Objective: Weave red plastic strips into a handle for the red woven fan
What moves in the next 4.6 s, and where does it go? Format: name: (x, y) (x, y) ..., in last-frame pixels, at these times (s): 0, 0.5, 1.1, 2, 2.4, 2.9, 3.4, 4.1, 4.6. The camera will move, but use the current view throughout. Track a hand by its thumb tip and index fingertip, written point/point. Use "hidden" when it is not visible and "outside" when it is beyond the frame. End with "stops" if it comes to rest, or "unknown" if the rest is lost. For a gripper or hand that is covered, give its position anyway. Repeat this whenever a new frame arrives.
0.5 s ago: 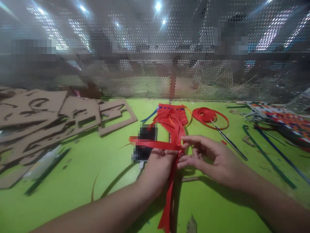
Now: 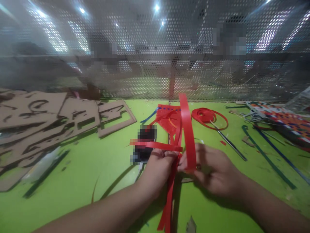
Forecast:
red plastic strips being woven: (178, 150) (177, 149) (179, 149) (182, 150) (185, 151) (184, 152) (189, 156) (195, 158) (197, 159)
left hand: (181, 156)/(181, 157) (179, 149)/(177, 149) (186, 149)/(183, 149) (184, 151)/(183, 145) (187, 152)/(184, 151) (190, 154)/(185, 151) (190, 163)/(188, 157) (196, 189)/(201, 170) (199, 187)/(201, 174)
right hand: (186, 169)/(179, 168) (192, 144)/(187, 143) (185, 147)/(187, 152) unknown

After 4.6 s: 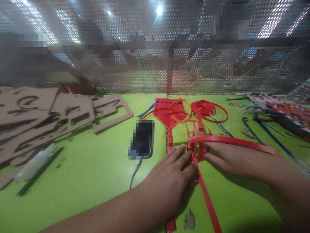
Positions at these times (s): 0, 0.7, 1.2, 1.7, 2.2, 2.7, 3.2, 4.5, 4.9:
left hand: (197, 180)/(199, 167) (199, 180)/(199, 166) (199, 181)/(196, 158) (199, 183)/(197, 158) (199, 181)/(197, 159) (197, 179)/(195, 158) (197, 179)/(194, 157) (198, 180)/(202, 162) (199, 180)/(199, 160)
right hand: (202, 152)/(193, 151) (200, 152)/(205, 154) (199, 151)/(200, 151) unknown

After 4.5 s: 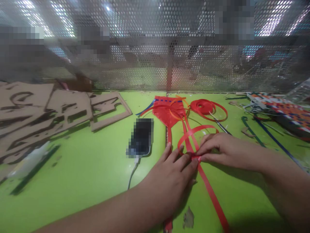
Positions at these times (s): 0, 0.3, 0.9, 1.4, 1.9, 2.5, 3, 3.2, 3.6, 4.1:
thin orange plastic strip: (187, 109) (187, 109) (187, 109) (187, 109) (187, 109) (187, 109) (189, 114) (197, 117) (202, 121) (202, 120)
left hand: (197, 179)/(201, 161) (198, 179)/(198, 159) (198, 179)/(197, 159) (197, 178)/(196, 158) (197, 179)/(196, 160) (193, 172)/(194, 164) (173, 133)/(174, 122) (177, 132)/(177, 114) (183, 146)/(181, 148) (186, 150)/(185, 153)
right hand: (200, 158)/(194, 160) (199, 158)/(194, 160) (198, 155)/(198, 152) (196, 154)/(187, 148) (196, 156)/(189, 152) (195, 156)/(184, 151) (196, 157)/(183, 150) (195, 157)/(183, 151) (194, 157)/(182, 153) (194, 157)/(182, 153)

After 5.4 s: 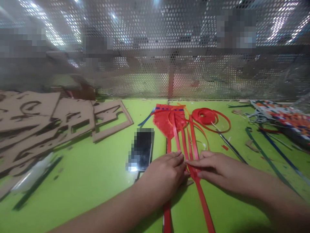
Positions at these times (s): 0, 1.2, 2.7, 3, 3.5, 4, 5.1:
red plastic strips being woven: (193, 170) (193, 171) (196, 170) (199, 172) stops
thin orange plastic strip: (202, 133) (203, 135) (202, 136) (196, 139) (193, 137) stops
left hand: (190, 174)/(188, 164) (192, 183)/(191, 168) (193, 192)/(195, 175) (198, 197)/(198, 173) (206, 210)/(210, 178) (211, 211)/(203, 178) (212, 216)/(204, 177)
right hand: (194, 174)/(185, 171) (195, 173)/(184, 169) (194, 179)/(186, 172) (203, 175)/(191, 167) (206, 173)/(203, 172) (207, 177)/(207, 180) (212, 176)/(211, 184)

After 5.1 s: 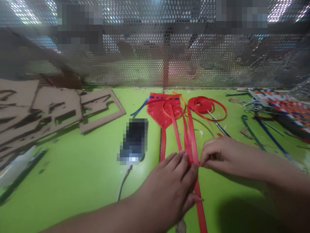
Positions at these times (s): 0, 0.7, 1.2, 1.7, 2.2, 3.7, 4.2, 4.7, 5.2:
thin orange plastic strip: (186, 127) (186, 127) (186, 127) (186, 128) (186, 128) hidden hidden hidden (190, 138)
left hand: (204, 200)/(198, 164) (205, 201)/(198, 163) (205, 200)/(198, 161) (205, 201)/(198, 163) (206, 200)/(198, 163) (204, 195)/(200, 165) (203, 198)/(201, 165) (201, 196)/(201, 165) (199, 196)/(202, 165)
right hand: (206, 164)/(204, 171) (198, 153)/(192, 138) (197, 156)/(192, 145) (199, 156)/(203, 159) (200, 157)/(199, 156) (199, 161)/(204, 159) (198, 161)/(193, 150) (200, 160)/(188, 142) (198, 160)/(184, 146)

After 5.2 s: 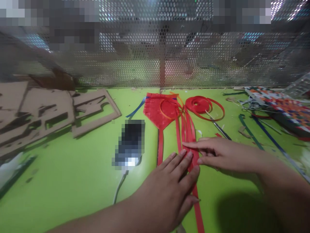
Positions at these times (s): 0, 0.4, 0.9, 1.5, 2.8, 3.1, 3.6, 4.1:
red plastic strips being woven: (193, 157) (192, 160) (192, 160) (193, 161) (193, 161) (192, 161) (191, 164) (190, 164)
left hand: (199, 200)/(201, 167) (192, 187)/(193, 169) (185, 189)/(190, 167) (186, 185)/(189, 164) (200, 202)/(200, 169) (201, 205)/(199, 168) (202, 206)/(199, 170) (195, 197)/(198, 170)
right hand: (197, 161)/(182, 147) (196, 160)/(183, 146) (195, 161)/(182, 148) (195, 162)/(184, 151) (194, 160)/(198, 153) (196, 164)/(201, 160) (198, 165)/(191, 167) (189, 168)/(189, 168)

